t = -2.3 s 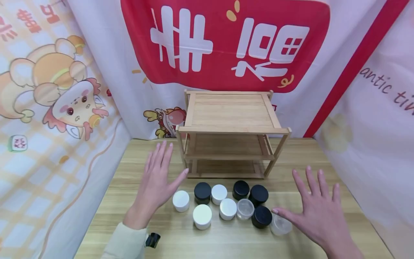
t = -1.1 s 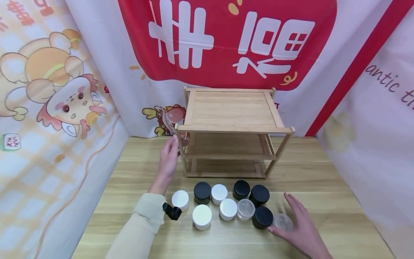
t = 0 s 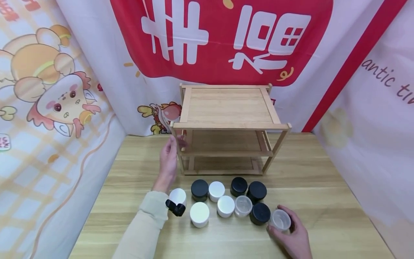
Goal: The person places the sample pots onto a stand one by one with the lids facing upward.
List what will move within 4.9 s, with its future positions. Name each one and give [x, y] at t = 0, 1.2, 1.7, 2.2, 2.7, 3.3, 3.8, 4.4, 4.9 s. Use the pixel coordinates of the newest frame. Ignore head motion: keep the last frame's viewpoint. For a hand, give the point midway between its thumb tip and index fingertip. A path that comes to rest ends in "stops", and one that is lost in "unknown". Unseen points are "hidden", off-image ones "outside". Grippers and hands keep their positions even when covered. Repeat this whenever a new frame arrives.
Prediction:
clear plastic sample pot: [279, 221] [294, 195] [286, 164] [279, 145] [270, 132] [258, 113] [243, 109] [230, 105] [222, 100]
right hand: [269, 215] [287, 192] [280, 160] [273, 139] [265, 126] [254, 107] [242, 104] [229, 99] [221, 96]

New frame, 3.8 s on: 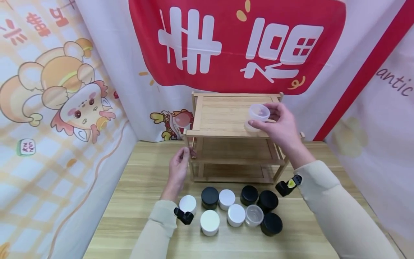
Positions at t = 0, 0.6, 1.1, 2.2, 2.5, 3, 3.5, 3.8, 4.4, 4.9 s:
clear plastic sample pot: [257, 117] [244, 113] [236, 108] [224, 101] [220, 99] [215, 96] [214, 95] [213, 94] stops
right hand: [254, 112] [241, 107] [233, 103] [223, 101] [220, 99] [215, 97] stops

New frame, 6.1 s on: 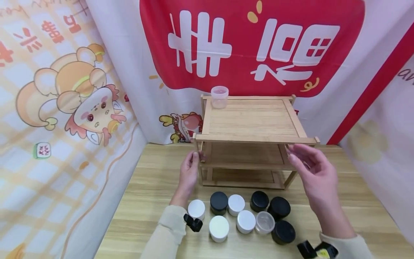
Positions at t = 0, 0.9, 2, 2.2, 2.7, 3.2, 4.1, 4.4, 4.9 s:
right hand: [288, 151] [285, 211] [276, 228] [275, 229] [275, 227] [274, 228] [275, 228] [276, 229] [278, 232]

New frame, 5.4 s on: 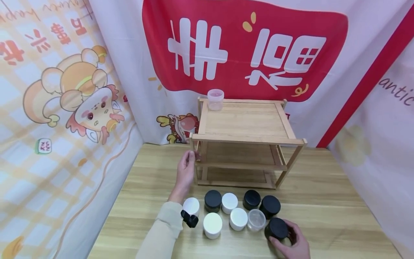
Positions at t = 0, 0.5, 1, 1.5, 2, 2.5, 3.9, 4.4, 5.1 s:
black sample pot: [276, 229] [284, 229] [287, 211] [277, 181] [258, 150] [242, 133] [219, 119] [215, 115] [215, 110]
right hand: [272, 227] [279, 227] [282, 212] [272, 180] [254, 148] [238, 129] [217, 117] [212, 115] [213, 110]

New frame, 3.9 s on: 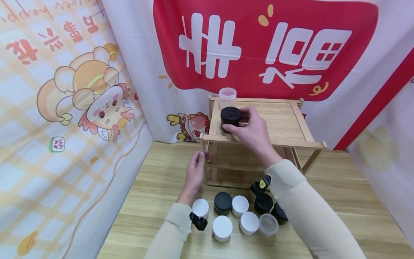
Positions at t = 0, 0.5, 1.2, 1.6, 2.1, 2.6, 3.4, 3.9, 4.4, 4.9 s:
black sample pot: [230, 119] [226, 115] [227, 110] stops
right hand: [229, 117] [224, 114] [225, 109] [223, 110] [225, 111] [232, 105] [293, 137] [306, 185] [294, 207] [287, 215]

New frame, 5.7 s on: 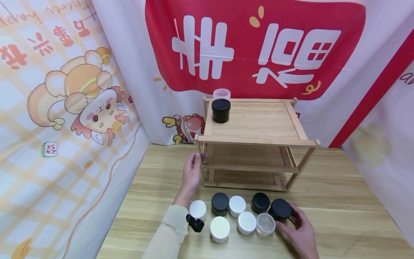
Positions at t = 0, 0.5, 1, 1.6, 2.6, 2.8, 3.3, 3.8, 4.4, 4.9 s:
black sample pot: [279, 211] [279, 210] [279, 210] [282, 210] [295, 194] [297, 189] [303, 175] [297, 157] [272, 136] [255, 125]
right hand: [278, 211] [276, 210] [276, 210] [277, 210] [293, 195] [293, 191] [299, 176] [296, 155] [272, 134] [256, 123]

